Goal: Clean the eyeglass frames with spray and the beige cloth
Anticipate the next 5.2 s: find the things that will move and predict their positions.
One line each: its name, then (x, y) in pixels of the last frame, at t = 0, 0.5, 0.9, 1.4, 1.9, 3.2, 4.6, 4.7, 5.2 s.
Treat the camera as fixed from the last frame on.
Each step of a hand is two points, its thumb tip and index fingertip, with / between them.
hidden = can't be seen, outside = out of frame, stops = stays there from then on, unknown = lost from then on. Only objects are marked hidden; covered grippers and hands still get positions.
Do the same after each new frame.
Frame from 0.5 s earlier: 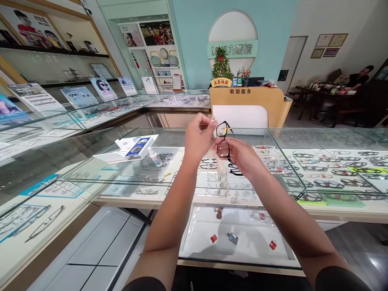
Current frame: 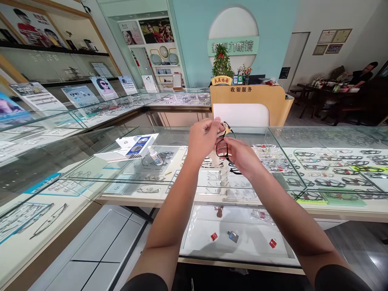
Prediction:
black eyeglasses with yellow sticker: (223, 140) (223, 139) (225, 138) (228, 135) (228, 133) (228, 131) (242, 122) (242, 121) (245, 117)
beige cleaning cloth: (216, 147) (215, 144) (225, 130) (231, 128) (232, 126) (232, 125) (240, 146) (240, 147) (239, 137)
left hand: (222, 119)/(222, 132) (226, 127)/(216, 135) (230, 123)/(223, 131) (235, 127)/(225, 133) (225, 114)/(225, 132) (232, 120)/(227, 129) (244, 135)/(237, 144) (247, 140)/(240, 143) (245, 123)/(241, 136)
right hand: (221, 137)/(219, 146) (222, 140)/(218, 148) (224, 137)/(219, 144) (230, 134)/(225, 145) (231, 135)/(223, 144) (230, 136)/(223, 145) (245, 123)/(234, 124) (245, 122)/(234, 123) (245, 120)/(229, 119)

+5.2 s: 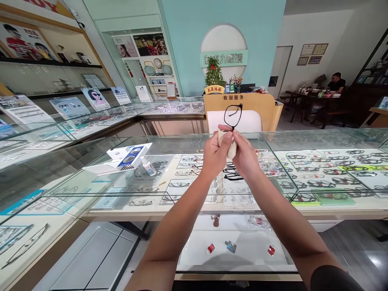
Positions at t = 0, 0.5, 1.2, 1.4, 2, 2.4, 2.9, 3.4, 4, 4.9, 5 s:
black eyeglasses with yellow sticker: (232, 127) (235, 127) (235, 129) (234, 129) (242, 127) (235, 132) (233, 144) (235, 143) (226, 118) stops
beige cleaning cloth: (228, 145) (232, 148) (231, 151) (228, 145) (218, 146) (210, 147) (205, 160) (208, 159) (207, 156) stops
left hand: (233, 132)/(230, 144) (239, 140)/(235, 141) (237, 143)/(234, 146) (234, 135)/(230, 144) (208, 124)/(213, 133) (202, 122)/(203, 133) (225, 150)/(219, 126) (230, 149)/(222, 126) (221, 126)/(202, 110) (220, 129)/(205, 123) (220, 129)/(205, 123)
right hand: (232, 129)/(218, 129) (236, 129)/(225, 129) (236, 128)/(226, 129) (234, 129)/(223, 130) (244, 127)/(234, 129) (237, 131)/(229, 137) (234, 142)/(229, 155) (236, 140)/(231, 150) (238, 130)/(244, 115) (241, 128)/(250, 114) (241, 129)/(250, 115)

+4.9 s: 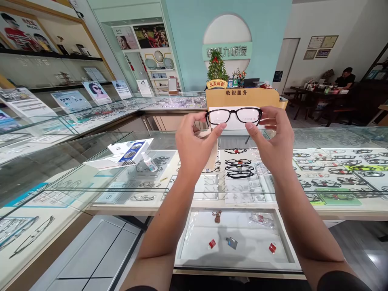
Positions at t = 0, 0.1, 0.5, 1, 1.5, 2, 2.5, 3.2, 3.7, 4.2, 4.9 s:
beige cleaning cloth: (211, 154) (211, 153) (211, 153) (209, 151) (210, 151) (211, 151) (212, 152) (212, 152) (213, 152) (208, 137) (214, 150)
left hand: (225, 124)/(208, 118) (225, 125)/(209, 118) (224, 125)/(207, 119) (224, 125)/(204, 119) (224, 125)/(205, 114) (224, 126)/(205, 111) (223, 126)/(207, 112) (226, 124)/(206, 114) (225, 124)/(209, 116) (228, 125)/(208, 114) (222, 126)/(203, 109)
right hand: (248, 124)/(258, 109) (248, 125)/(258, 109) (249, 125)/(258, 109) (249, 124)/(252, 111) (249, 125)/(254, 109) (249, 126)/(258, 107) (249, 126)/(260, 107) (248, 125)/(251, 112) (249, 125)/(257, 110) (246, 125)/(248, 115) (248, 126)/(258, 109)

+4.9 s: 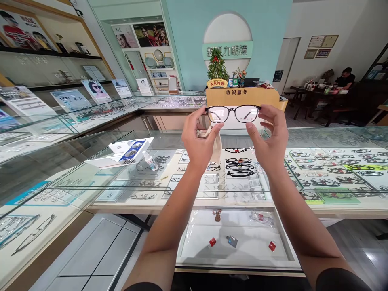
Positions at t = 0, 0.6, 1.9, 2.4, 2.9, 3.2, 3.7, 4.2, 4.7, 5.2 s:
black eyeglasses with yellow sticker: (232, 113) (229, 114) (240, 119) (239, 118) (241, 118) (242, 119) (240, 123) (242, 135) (245, 131) (236, 125)
beige cleaning cloth: (215, 149) (215, 150) (224, 151) (221, 150) (220, 153) (219, 156) (215, 156) (215, 162) (218, 162) (224, 163)
left hand: (223, 125)/(205, 107) (224, 123)/(206, 110) (233, 128)/(213, 111) (231, 129)/(207, 109) (232, 128)/(212, 110) (232, 128)/(216, 114) (231, 130)/(217, 115) (236, 140)/(224, 121) (239, 139)/(230, 141) (235, 129)/(231, 129)
right hand: (249, 125)/(259, 107) (245, 126)/(255, 112) (269, 116)/(268, 112) (268, 114)/(263, 113) (269, 113)/(264, 115) (270, 113)/(265, 117) (262, 118)/(257, 117) (241, 135)/(240, 137) (245, 130)/(245, 133) (233, 135)/(228, 131)

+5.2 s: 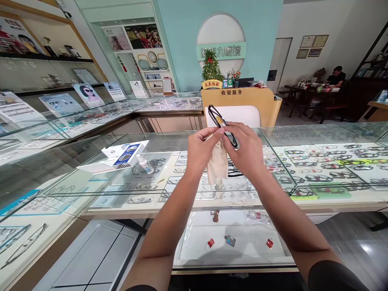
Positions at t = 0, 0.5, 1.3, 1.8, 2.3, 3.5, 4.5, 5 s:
black eyeglasses with yellow sticker: (222, 127) (232, 127) (235, 151) (233, 155) stops
beige cleaning cloth: (217, 163) (215, 154) hidden hidden hidden (212, 162) (215, 161) (211, 153)
black eyeglasses with red tag: (231, 150) (231, 150) hidden hidden (233, 142) (229, 127) (237, 126) (216, 115)
left hand: (226, 130)/(223, 130) (226, 135)/(224, 136) (233, 152)/(233, 152) unknown
right hand: (225, 136)/(219, 132) (268, 114)/(270, 127) (278, 99)/(269, 121) (271, 101)/(263, 122) (266, 105)/(267, 125) (239, 131)/(241, 136) (242, 130)/(242, 113) (240, 137)/(235, 141)

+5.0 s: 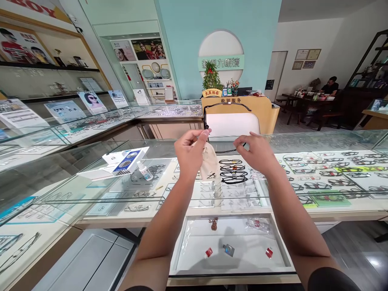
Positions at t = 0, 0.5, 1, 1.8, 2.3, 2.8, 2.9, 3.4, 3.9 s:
beige cleaning cloth: (209, 162) (218, 169) (205, 170) (155, 189) (151, 188) stops
black eyeglasses with red tag: (215, 125) (229, 130) (223, 134) (226, 135) (228, 133) (229, 132) (229, 132) (221, 138) (213, 145)
small white spray bottle: (145, 171) (145, 171) (145, 171) (143, 169) (141, 168) (179, 127) (187, 134) (193, 142) (204, 142)
left hand: (208, 131)/(208, 135) (224, 138)/(222, 141) (218, 139)/(218, 147) (161, 165)/(161, 163) (150, 166)/(147, 166) (182, 118)/(185, 128) (168, 109)/(192, 138) (179, 121)/(195, 148) (199, 129)/(206, 150)
right hand: (238, 145)/(233, 149) (223, 145)/(218, 139) (214, 148)/(216, 146) (220, 144)/(217, 142) (224, 142)/(220, 141) (227, 138)/(221, 142) (227, 139)/(221, 142) (221, 140)/(217, 147) (212, 145)/(209, 154)

